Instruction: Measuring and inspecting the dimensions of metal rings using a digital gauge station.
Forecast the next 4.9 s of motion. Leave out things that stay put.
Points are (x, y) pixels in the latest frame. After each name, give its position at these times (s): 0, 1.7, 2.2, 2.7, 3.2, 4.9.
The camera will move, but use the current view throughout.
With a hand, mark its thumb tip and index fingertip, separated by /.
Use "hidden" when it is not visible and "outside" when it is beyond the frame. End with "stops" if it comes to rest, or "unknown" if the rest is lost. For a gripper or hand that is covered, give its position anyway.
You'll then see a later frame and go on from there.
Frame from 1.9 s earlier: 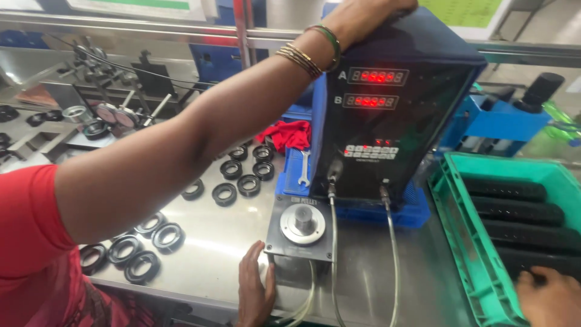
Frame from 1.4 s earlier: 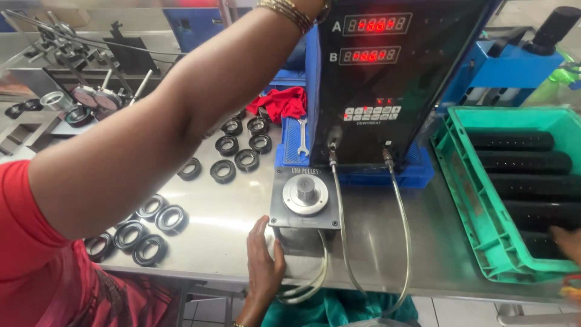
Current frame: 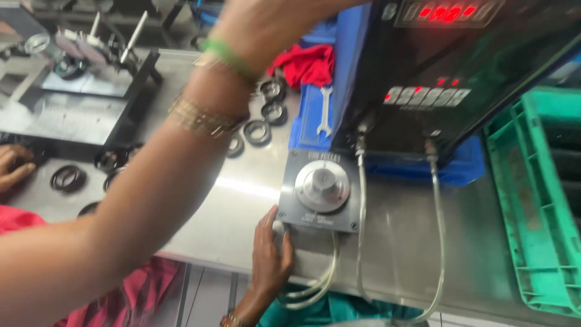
black metal ring: hidden (328, 193) (318, 200) (329, 198) (324, 184) (239, 183)
black metal ring: hidden hidden hidden outside (365, 192) (323, 203)
left hand: (286, 236)/(273, 207) (334, 205)/(318, 173) (259, 195)/(238, 167) (341, 221)/(320, 173) (335, 205)/(322, 154) (246, 185)/(227, 164)
right hand: (328, 267)/(318, 253) outside unknown

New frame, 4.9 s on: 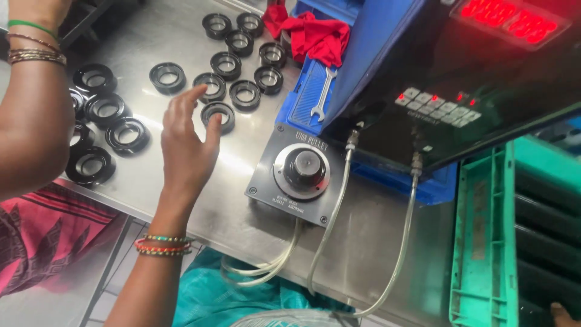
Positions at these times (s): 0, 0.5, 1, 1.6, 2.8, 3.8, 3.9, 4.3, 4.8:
black metal ring: (305, 169) (326, 181) (322, 185) (239, 148) (225, 101) stops
black metal ring: hidden hidden hidden (295, 174) (331, 176) (325, 176) (326, 174) (254, 152) (220, 140)
black metal ring: hidden hidden hidden hidden hidden outside (556, 232) (328, 186) (312, 176)
left hand: (228, 126)/(214, 94) (338, 208)/(335, 165) (332, 211)/(333, 155) (259, 166)/(244, 124) (319, 197)/(312, 134) (333, 200)/(336, 147) (336, 197)/(343, 143) (283, 168)/(266, 124) (226, 150)/(224, 121)

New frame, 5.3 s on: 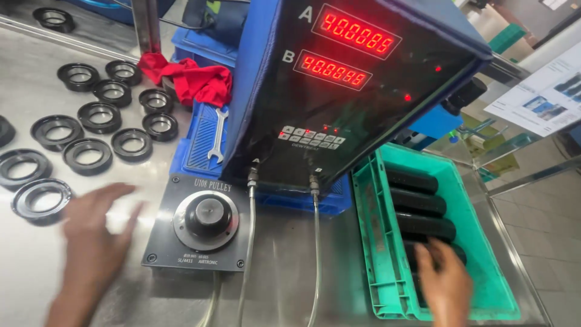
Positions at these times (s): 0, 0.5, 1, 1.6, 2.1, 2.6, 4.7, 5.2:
black metal ring: (208, 216) (210, 212) (197, 226) (117, 202) (67, 206) (67, 186) stops
black metal ring: hidden hidden (475, 254) (214, 227) (175, 234) (195, 228) (203, 217) (204, 217)
left hand: (143, 210)/(132, 190) (218, 236)/(191, 170) (216, 253)/(194, 196) (160, 214)/(118, 163) (74, 221)/(72, 190) (179, 231)/(166, 206) (222, 239)/(193, 189) (223, 239)/(196, 187)
right hand: (417, 249)/(430, 242) (435, 260)/(434, 258) (468, 251)/(459, 243) (192, 245)/(215, 201) (158, 261)/(166, 216) (430, 265)/(440, 265) (430, 246)/(445, 260) unknown

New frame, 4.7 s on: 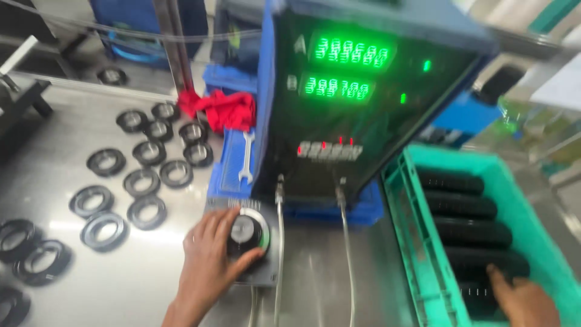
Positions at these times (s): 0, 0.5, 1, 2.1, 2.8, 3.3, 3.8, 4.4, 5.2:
black metal ring: (243, 233) (244, 233) (245, 227) (169, 233) (141, 217) stops
black metal ring: hidden hidden (528, 285) (248, 225) (254, 226) (241, 229) (244, 227) (263, 209) (186, 231)
black metal ring: hidden hidden hidden hidden hidden hidden hidden (318, 209) (249, 231)
left hand: (260, 253)/(234, 207) (262, 253)/(237, 206) (177, 218)/(159, 195) (190, 249)/(169, 204) (190, 228)/(189, 209) (254, 251)/(222, 195) (262, 238)/(233, 194) (277, 221)/(267, 172) (203, 242)/(183, 208)

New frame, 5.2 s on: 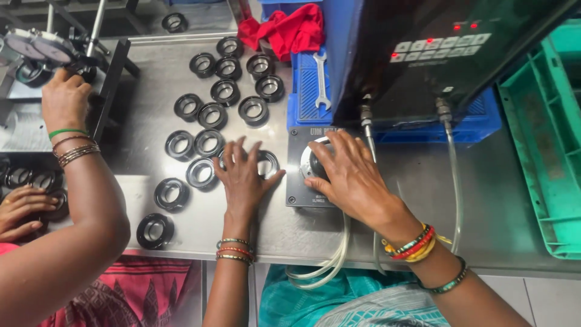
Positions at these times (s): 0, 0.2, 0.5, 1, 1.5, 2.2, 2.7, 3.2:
black metal ring: (264, 164) (250, 131) stops
black metal ring: (324, 161) (331, 159) (311, 146) (321, 151) (341, 154) (260, 151) (227, 177) (225, 190)
black metal ring: hidden hidden hidden hidden outside (340, 164) (316, 161) (339, 163)
left hand: (282, 174)/(258, 144) (231, 147)/(218, 129) (258, 144)/(252, 130) (345, 170)/(307, 117) (358, 175)/(331, 130) (286, 163)/(249, 122) (249, 183)/(228, 150) (358, 173)/(332, 138)
right hand: (308, 182)/(315, 145) (358, 185)/(360, 154) outside outside outside (324, 180)/(340, 140) (363, 173)/(370, 147) outside

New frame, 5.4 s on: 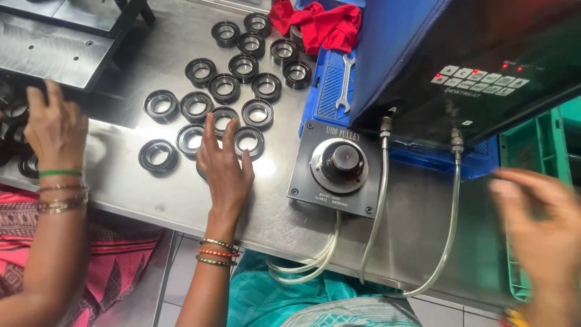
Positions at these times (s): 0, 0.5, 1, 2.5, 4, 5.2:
black metal ring: (343, 162) (345, 163) (344, 158) (247, 161) (215, 156) (215, 156)
black metal ring: hidden hidden outside (350, 163) (337, 162) (257, 176)
black metal ring: hidden hidden hidden hidden outside (334, 171)
left hand: (251, 155)/(237, 121) (367, 183)/(351, 126) (290, 152)/(272, 124) (269, 174)/(249, 138) (294, 160)/(289, 129) (272, 192)/(257, 153)

